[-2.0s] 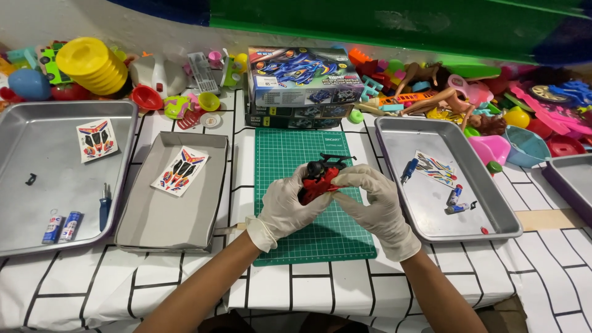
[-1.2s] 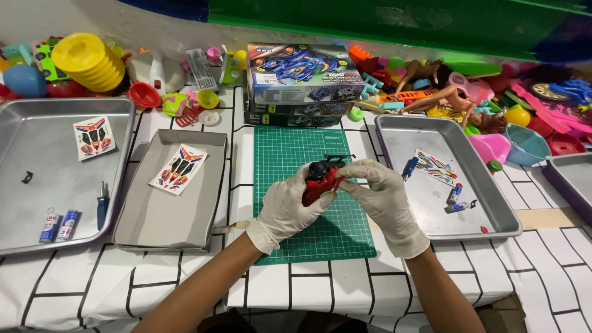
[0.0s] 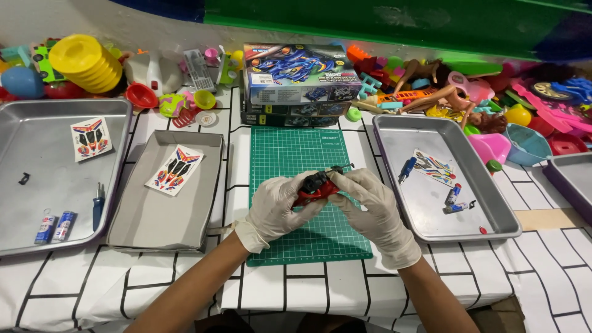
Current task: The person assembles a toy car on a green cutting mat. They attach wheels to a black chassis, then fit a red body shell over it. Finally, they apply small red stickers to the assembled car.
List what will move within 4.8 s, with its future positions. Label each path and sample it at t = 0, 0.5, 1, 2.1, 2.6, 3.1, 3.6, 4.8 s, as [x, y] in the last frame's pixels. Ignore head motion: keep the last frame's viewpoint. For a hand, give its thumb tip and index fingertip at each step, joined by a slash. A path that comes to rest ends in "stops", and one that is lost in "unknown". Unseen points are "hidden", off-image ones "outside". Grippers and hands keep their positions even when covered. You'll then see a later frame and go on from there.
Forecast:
red and black toy car: [317, 187] [309, 173] [305, 170] [316, 175] [318, 174] [316, 174] [318, 177] [322, 193]
small black plastic clip: [472, 204] [472, 204] [466, 205] [391, 179] hidden hidden hidden hidden
left hand: [327, 202]/[319, 172] [319, 183]/[310, 161] [318, 180]/[310, 169] [319, 184]/[314, 171] [324, 183]/[315, 166] [322, 184]/[313, 164] [318, 182]/[314, 163] [329, 206]/[313, 178]
right hand: [330, 191]/[331, 170] [400, 169]/[402, 156] [473, 205]/[467, 197] [383, 186]/[390, 171] [331, 179]/[332, 168] [328, 175]/[330, 172] [328, 178]/[330, 176] [332, 196]/[323, 172]

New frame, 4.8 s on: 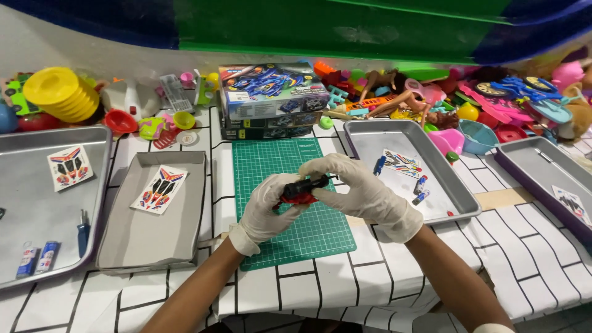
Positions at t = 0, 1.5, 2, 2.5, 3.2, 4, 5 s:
red and black toy car: [302, 190] [294, 209] [294, 209] [296, 209] [296, 207] [294, 201] [289, 190]
small red roller: [419, 169] [413, 171] [377, 165] [336, 190] [335, 186] [322, 170] [295, 151]
small red roller: hidden hidden hidden [428, 174] [428, 174] [421, 180] [322, 209]
left hand: [309, 202]/[292, 176] [310, 203]/[304, 193] [310, 206]/[306, 195] [312, 205]/[307, 194] [316, 205]/[311, 196] [304, 192]/[296, 187] [290, 170]/[283, 172]
right hand: [311, 192]/[300, 170] [417, 173]/[415, 169] [374, 167]/[376, 152] [331, 193]/[332, 174] [332, 191]/[336, 174] [428, 185]/[422, 178] [322, 215]/[320, 202]

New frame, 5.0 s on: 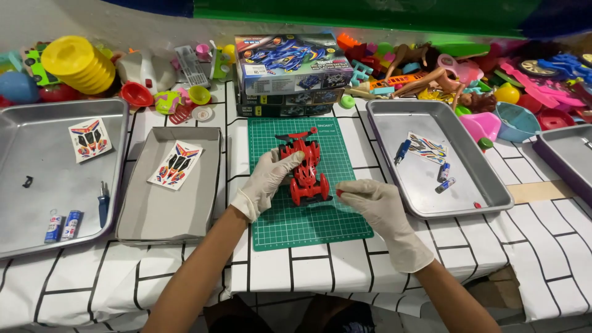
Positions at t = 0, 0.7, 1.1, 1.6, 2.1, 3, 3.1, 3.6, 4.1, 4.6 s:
red and black toy car: [304, 170] [306, 171] [305, 171] [301, 176] [304, 211] [307, 209] [310, 210] [313, 219] [304, 225] [303, 226]
small red roller: [314, 130] [314, 130] [314, 131] [322, 140] [350, 192] [352, 193] [355, 195] [360, 212] [354, 221] [354, 221]
small red roller: [339, 192] [332, 196] [331, 198] [322, 209] [299, 250] [321, 241] [327, 238] [307, 252] [283, 264] [283, 265]
small red roller: hidden hidden hidden hidden hidden [397, 180] [397, 178] [396, 165] [329, 183] [331, 184]
left hand: [306, 150]/[299, 151] [304, 154]/[296, 154] [308, 153]/[301, 154] [310, 157]/[304, 160] [313, 191]/[312, 192] [315, 191]/[315, 195] [318, 191]/[319, 196] [326, 214]/[325, 209] [320, 223]/[295, 214] [320, 220]/[288, 208]
right hand: [338, 199]/[337, 184] [332, 202]/[333, 186] [330, 201]/[330, 190] [398, 161]/[399, 160] [451, 160]/[450, 159] [407, 183]/[397, 177] [400, 185]/[392, 181] [396, 170]/[392, 160] [330, 185]/[327, 177] [330, 186]/[328, 179]

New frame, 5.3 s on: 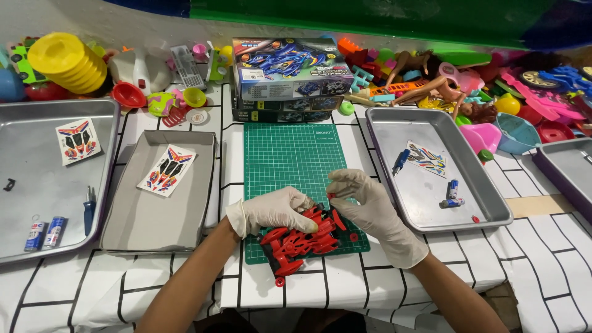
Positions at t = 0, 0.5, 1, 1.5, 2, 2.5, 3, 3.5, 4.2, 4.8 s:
red and black toy car: [302, 240] [304, 240] [304, 240] [307, 228] [305, 202] [300, 199] [319, 179] [305, 175] [300, 170] [303, 171]
small red roller: [353, 237] [355, 238] [356, 237] [357, 216] [343, 177] [320, 159] [318, 138] [294, 140] [288, 139] [292, 137]
small red roller: [279, 282] [280, 281] [283, 281] [292, 273] [308, 246] [324, 237] [350, 201] [345, 194] [337, 184] [338, 187]
small red roller: [331, 195] [331, 197] [331, 196] [328, 181] [310, 155] [281, 156] [282, 146] [266, 153] stops
small red roller: [475, 219] [475, 219] [475, 219] [475, 219] [475, 219] [468, 203] [460, 184] [323, 206] [316, 203] [314, 209]
left hand: [319, 233]/[284, 209] [319, 239]/[313, 229] [321, 239]/[303, 225] [327, 225]/[312, 218] [310, 185]/[310, 184] [296, 183]/[300, 184] [315, 170]/[318, 166] [312, 176]/[304, 166] [305, 173]/[297, 166] [308, 174]/[299, 167]
right hand: [327, 203]/[332, 176] [328, 202]/[331, 177] [329, 203]/[332, 181] [375, 188]/[379, 166] [511, 206]/[508, 195] [488, 212]/[485, 213] [461, 189]/[456, 184] [324, 214]/[321, 199] [316, 213]/[312, 202] [308, 215]/[309, 204]

